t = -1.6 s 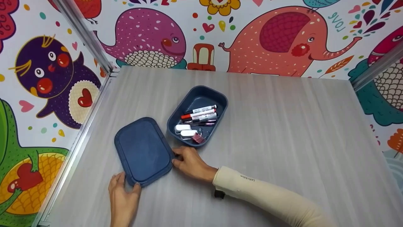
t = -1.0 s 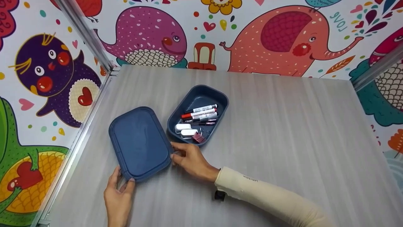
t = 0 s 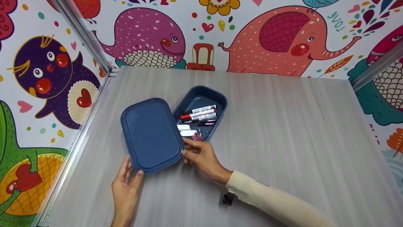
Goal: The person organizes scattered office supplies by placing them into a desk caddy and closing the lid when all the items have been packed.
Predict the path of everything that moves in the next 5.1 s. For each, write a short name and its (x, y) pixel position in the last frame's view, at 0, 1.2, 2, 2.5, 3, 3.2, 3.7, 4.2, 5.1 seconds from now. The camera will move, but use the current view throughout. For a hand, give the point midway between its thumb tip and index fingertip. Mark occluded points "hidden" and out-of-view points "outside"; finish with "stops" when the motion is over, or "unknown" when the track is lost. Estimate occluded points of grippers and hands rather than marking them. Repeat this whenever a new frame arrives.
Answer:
blue plastic caddy lid: (152, 135) (181, 124) (194, 121) (202, 119) (211, 116) (213, 116) (218, 114) (219, 113) (231, 110)
left hand: (134, 165) (160, 150) (172, 146) (179, 144) (188, 141) (191, 139) (194, 138) (196, 140) (211, 142)
right hand: (181, 148) (208, 143) (221, 142) (228, 142) (237, 140) (239, 139) (243, 137) (239, 139) (247, 138)

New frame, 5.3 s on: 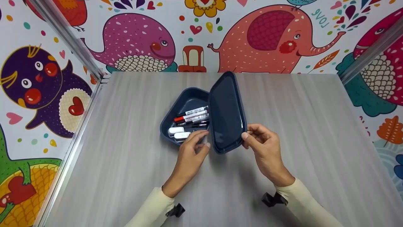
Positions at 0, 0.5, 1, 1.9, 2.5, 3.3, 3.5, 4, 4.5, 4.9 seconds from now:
blue plastic caddy lid: (227, 113) (231, 113) (228, 115) (226, 112) (225, 117) (222, 123) (216, 124) (207, 122) (201, 120) (198, 119)
left hand: (209, 140) (228, 120) (233, 114) (217, 117) (207, 120) (195, 121) (190, 120) (183, 117) (178, 115) (175, 113)
right hand: (242, 136) (242, 139) (233, 144) (226, 146) (246, 126) (246, 131) (240, 133) (228, 133) (221, 132) (216, 132)

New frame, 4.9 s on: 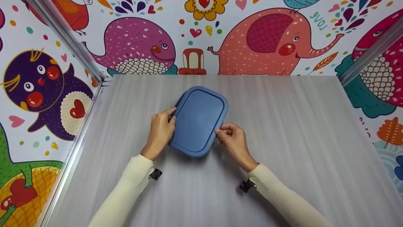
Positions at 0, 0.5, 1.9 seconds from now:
right hand: (217, 134) (212, 133) (209, 129)

